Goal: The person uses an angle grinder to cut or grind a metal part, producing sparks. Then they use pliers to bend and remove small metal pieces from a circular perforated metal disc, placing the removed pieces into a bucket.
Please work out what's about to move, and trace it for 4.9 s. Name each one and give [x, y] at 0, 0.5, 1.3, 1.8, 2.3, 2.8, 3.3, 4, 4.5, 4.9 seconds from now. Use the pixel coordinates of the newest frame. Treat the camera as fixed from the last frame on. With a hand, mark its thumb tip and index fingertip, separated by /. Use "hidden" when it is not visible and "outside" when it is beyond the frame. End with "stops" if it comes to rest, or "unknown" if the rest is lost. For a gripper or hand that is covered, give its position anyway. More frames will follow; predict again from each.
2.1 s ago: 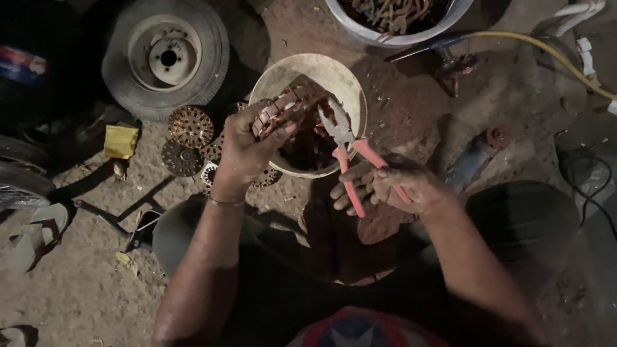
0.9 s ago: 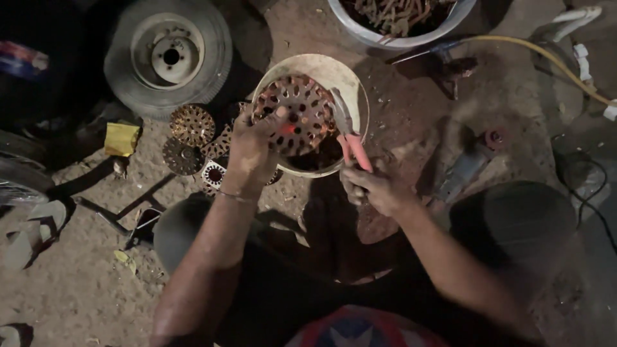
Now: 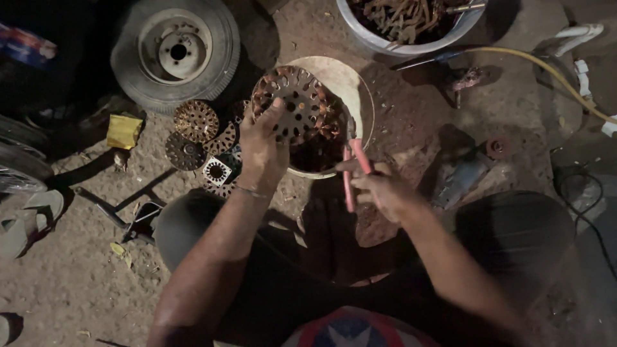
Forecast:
round perforated metal disc: [289, 104] [279, 98] [283, 99] [309, 113] [311, 115] [312, 103] [314, 119] [318, 118] [309, 111] [292, 103]
pink-handled pliers: [353, 149] [338, 157] [343, 151] [347, 139] [346, 128] [358, 139] [356, 123] [364, 134] [352, 145] [337, 151]
left hand: [277, 100]/[275, 90] [273, 97]/[269, 89] [272, 109]/[275, 72] [316, 113]/[298, 82] [314, 118]/[292, 99] [317, 118]/[310, 97] [317, 121]/[289, 89] [311, 117]/[299, 94] [306, 106]/[285, 90] [287, 102]/[282, 93]
right hand: [355, 182]/[353, 160] [351, 192]/[328, 175] [372, 182]/[353, 200] [332, 177]/[345, 190] [360, 166]/[359, 157] [357, 167]/[346, 172] [368, 158]/[373, 139] [366, 157]/[358, 165] [350, 181]/[342, 173] [345, 187]/[330, 176]

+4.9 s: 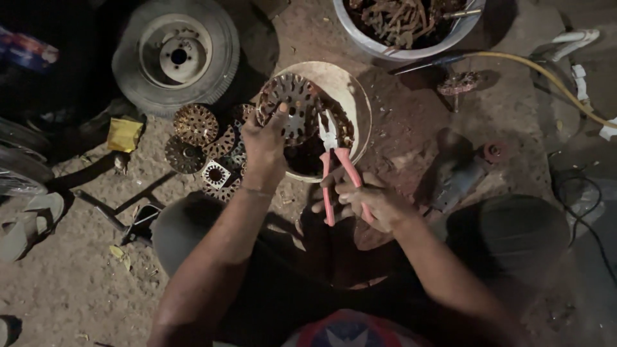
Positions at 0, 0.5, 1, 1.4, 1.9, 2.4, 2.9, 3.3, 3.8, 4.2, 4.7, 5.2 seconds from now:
round perforated metal disc: [290, 108] [293, 112] [302, 135] [286, 109] [277, 112] [293, 125] [278, 110] [281, 105] [288, 106] [294, 113] [306, 120] [305, 117]
pink-handled pliers: [335, 156] [360, 147] [340, 172] [336, 157] [330, 171] [342, 159] [335, 162] [333, 163] [344, 157] [339, 155] [343, 138] [356, 139]
left hand: [286, 107]/[281, 98] [292, 112]/[293, 92] [300, 132]/[303, 115] [284, 112]/[283, 98] [262, 99]/[269, 81] [277, 110]/[285, 91] [273, 105]/[269, 88] [275, 104]/[272, 84] [290, 120]/[286, 104] [297, 124]/[293, 104] [304, 118]/[294, 107] [285, 110]/[288, 91]
right hand: [343, 192]/[328, 180] [373, 189]/[350, 172] [342, 192]/[337, 190] [356, 202]/[337, 176] [355, 210]/[329, 177] [341, 185]/[336, 188] [339, 193]/[327, 171] [360, 204]/[332, 186] [370, 183]/[346, 192] [329, 192]/[327, 195] [352, 173]/[354, 166] [358, 180]/[348, 185]

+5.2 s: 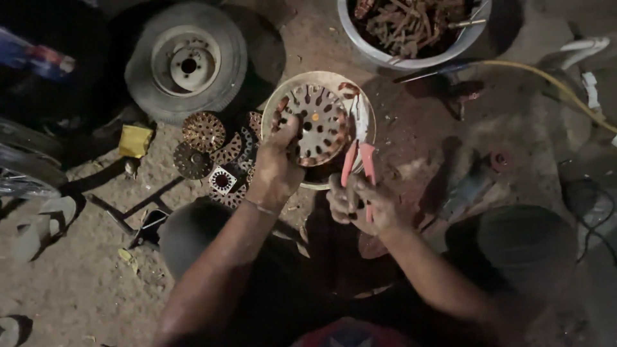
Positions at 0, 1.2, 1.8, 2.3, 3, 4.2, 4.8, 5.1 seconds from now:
round perforated metal disc: [310, 124] [303, 113] [299, 115] [306, 116] [303, 116] [320, 134] [310, 137] [293, 123]
pink-handled pliers: [361, 146] [351, 159] [345, 169] [345, 142] [350, 154] [351, 154] [347, 145] [353, 152]
left hand: [291, 118]/[294, 99] [295, 114]/[295, 99] [292, 120]/[293, 95] [310, 120]/[290, 100] [313, 128]/[313, 110] [316, 125]/[319, 114] [313, 123]/[313, 117] [292, 108]/[285, 102]
right hand: [363, 187]/[353, 191] [375, 194]/[344, 164] [355, 210]/[351, 228] [347, 184]/[349, 170] [362, 186]/[346, 173] [357, 199]/[357, 213] [350, 178]/[356, 170] [339, 183]/[346, 179]

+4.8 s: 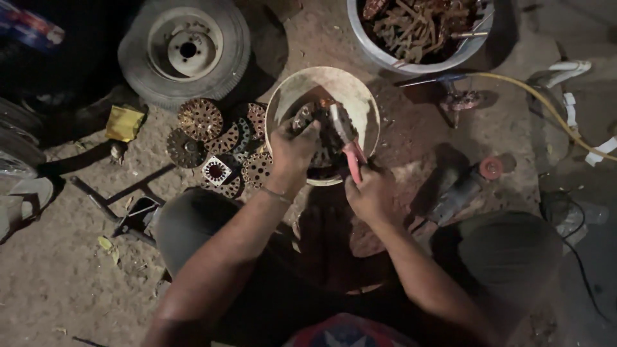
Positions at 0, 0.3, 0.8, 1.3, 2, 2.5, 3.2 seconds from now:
round perforated metal disc: [313, 133] [296, 118] [311, 120] [312, 117] [310, 106] [317, 121] [324, 122]
pink-handled pliers: [348, 144] [356, 151] [353, 155] [348, 157] [354, 159] [344, 142] [358, 150]
left hand: [318, 119]/[317, 113] [297, 103]/[290, 96] [309, 111]/[306, 102] [312, 116]/[313, 103] [313, 117]/[314, 101] [321, 119]/[307, 98] [331, 130]/[327, 119]
right hand: [349, 177]/[355, 169] [341, 181]/[347, 177] [349, 188]/[356, 190] [365, 185]/[345, 180] [365, 187]/[354, 206] [348, 180]/[353, 179] [349, 177]/[352, 177]

